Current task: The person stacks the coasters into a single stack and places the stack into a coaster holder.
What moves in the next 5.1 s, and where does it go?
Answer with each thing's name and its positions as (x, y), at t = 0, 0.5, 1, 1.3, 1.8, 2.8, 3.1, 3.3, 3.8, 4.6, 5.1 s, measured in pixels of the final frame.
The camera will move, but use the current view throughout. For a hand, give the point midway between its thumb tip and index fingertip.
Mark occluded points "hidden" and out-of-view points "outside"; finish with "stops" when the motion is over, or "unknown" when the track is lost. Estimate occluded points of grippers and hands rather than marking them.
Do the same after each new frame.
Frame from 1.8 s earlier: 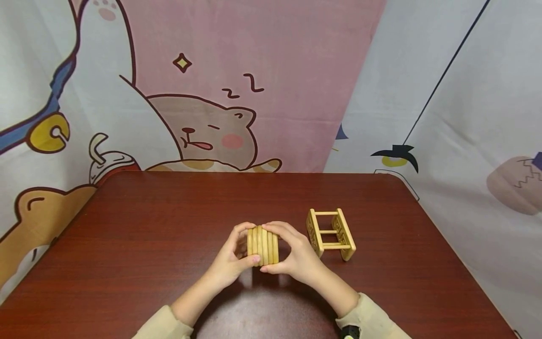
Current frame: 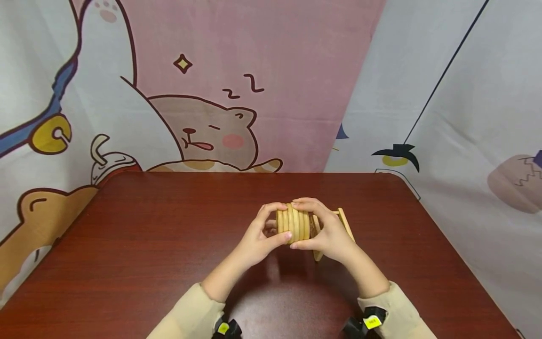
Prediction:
stack of round wooden coasters: (293, 224) (308, 222) (322, 218) (328, 217) (335, 218) (335, 221) stops
left hand: (296, 223) (311, 220) (325, 215) (331, 213) (340, 214) (341, 216) (342, 217) (343, 217) (345, 217) stops
right hand: (299, 228) (314, 225) (328, 221) (334, 219) (343, 220) (343, 223) stops

